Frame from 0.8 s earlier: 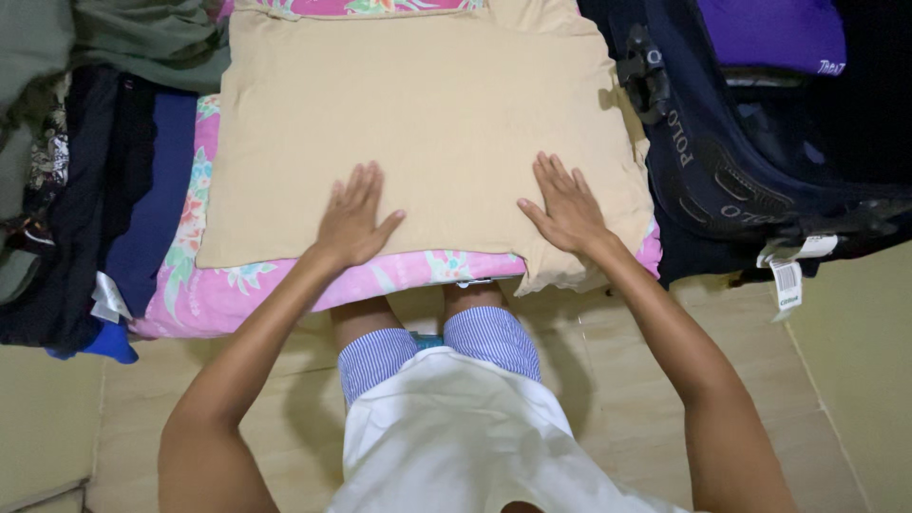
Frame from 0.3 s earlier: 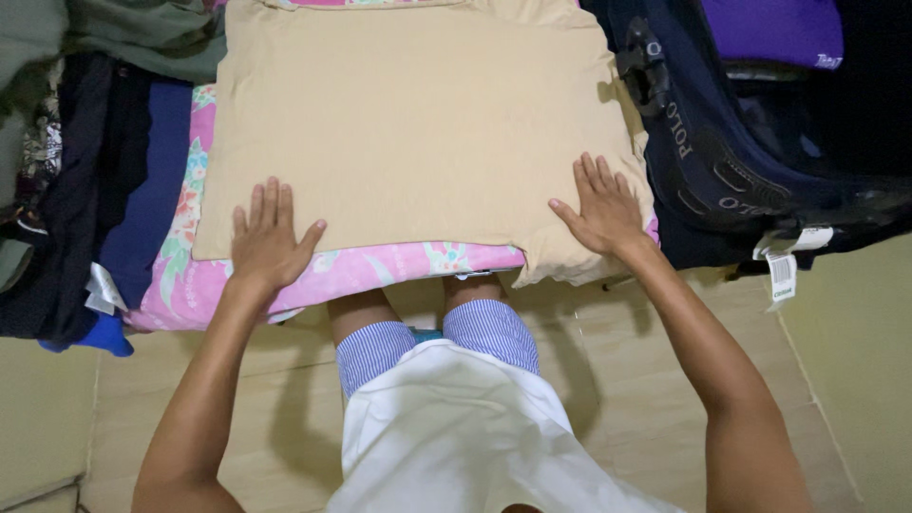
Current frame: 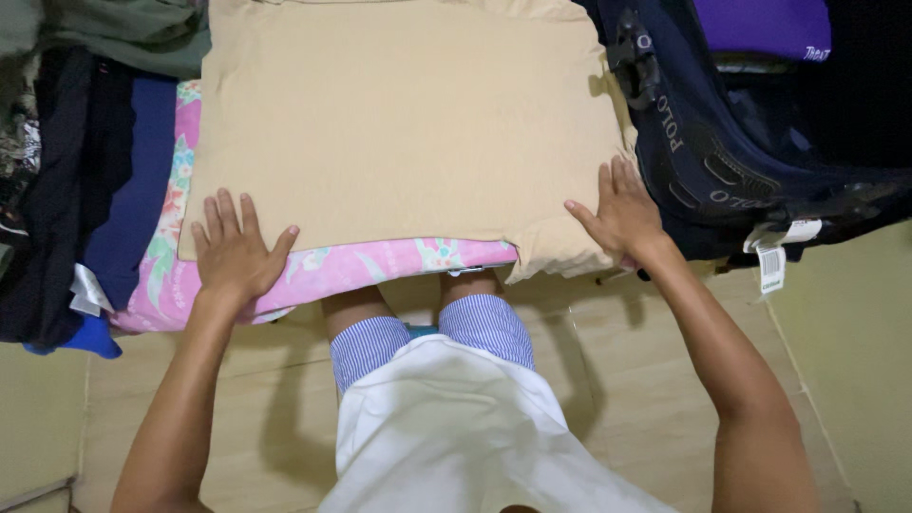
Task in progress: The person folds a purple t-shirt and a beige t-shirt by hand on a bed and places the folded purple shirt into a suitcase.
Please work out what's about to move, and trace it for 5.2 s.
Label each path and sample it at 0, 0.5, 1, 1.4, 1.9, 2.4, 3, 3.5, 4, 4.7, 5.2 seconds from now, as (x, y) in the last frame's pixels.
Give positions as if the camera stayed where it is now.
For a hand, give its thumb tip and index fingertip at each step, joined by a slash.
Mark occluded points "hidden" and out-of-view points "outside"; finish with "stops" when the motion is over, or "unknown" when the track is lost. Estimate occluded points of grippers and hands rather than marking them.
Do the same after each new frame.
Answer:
left hand: (295, 231)/(242, 193) (285, 241)/(219, 207) (286, 255)/(218, 220) (288, 264)/(222, 239) (300, 219)/(250, 210) (365, 187)/(341, 167) (424, 179)/(413, 160) (481, 91)/(478, 59) (496, 19)/outside outside outside
right hand: (570, 205)/(608, 164) (573, 211)/(619, 174) (567, 225)/(615, 192) (570, 232)/(616, 204) (578, 224)/(602, 197) (591, 212)/(592, 208) (593, 203)/(597, 196) (573, 98)/(584, 57) (552, 59)/(562, 17) (536, 56)/(551, 28) (535, 57)/(551, 29)

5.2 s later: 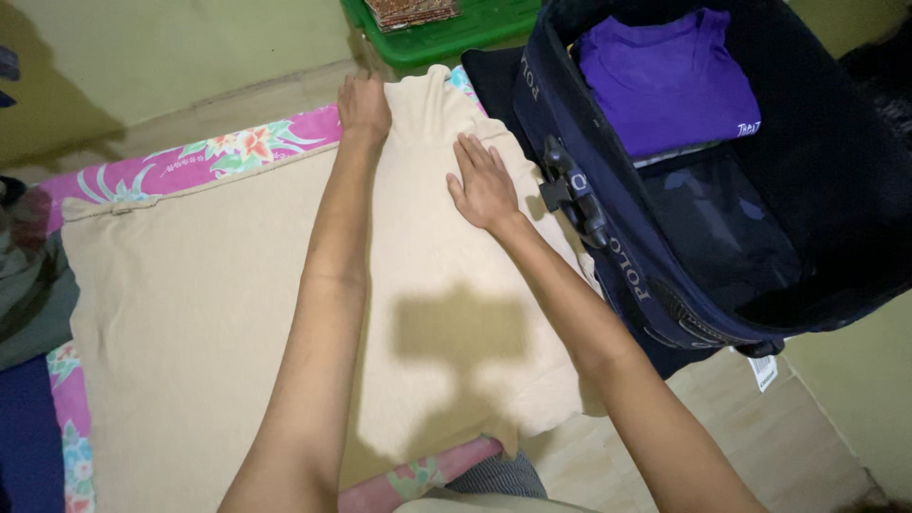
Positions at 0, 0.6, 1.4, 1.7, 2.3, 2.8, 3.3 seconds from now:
beige t-shirt: (336, 311) (329, 315) (335, 311) (334, 315) (332, 325) (327, 321) (322, 326)
left hand: (371, 93)/(377, 82) (419, 132)/(425, 126) (417, 175)/(415, 170) (414, 176)/(412, 167) (407, 195)/(406, 186) (356, 204)/(359, 196) (357, 160)/(361, 150)
right hand: (450, 177)/(460, 142) (448, 177)/(457, 141) (439, 123)/(425, 88) (442, 138)/(437, 122) (472, 178)/(481, 168) (470, 176)/(484, 171) (481, 134)/(485, 121)

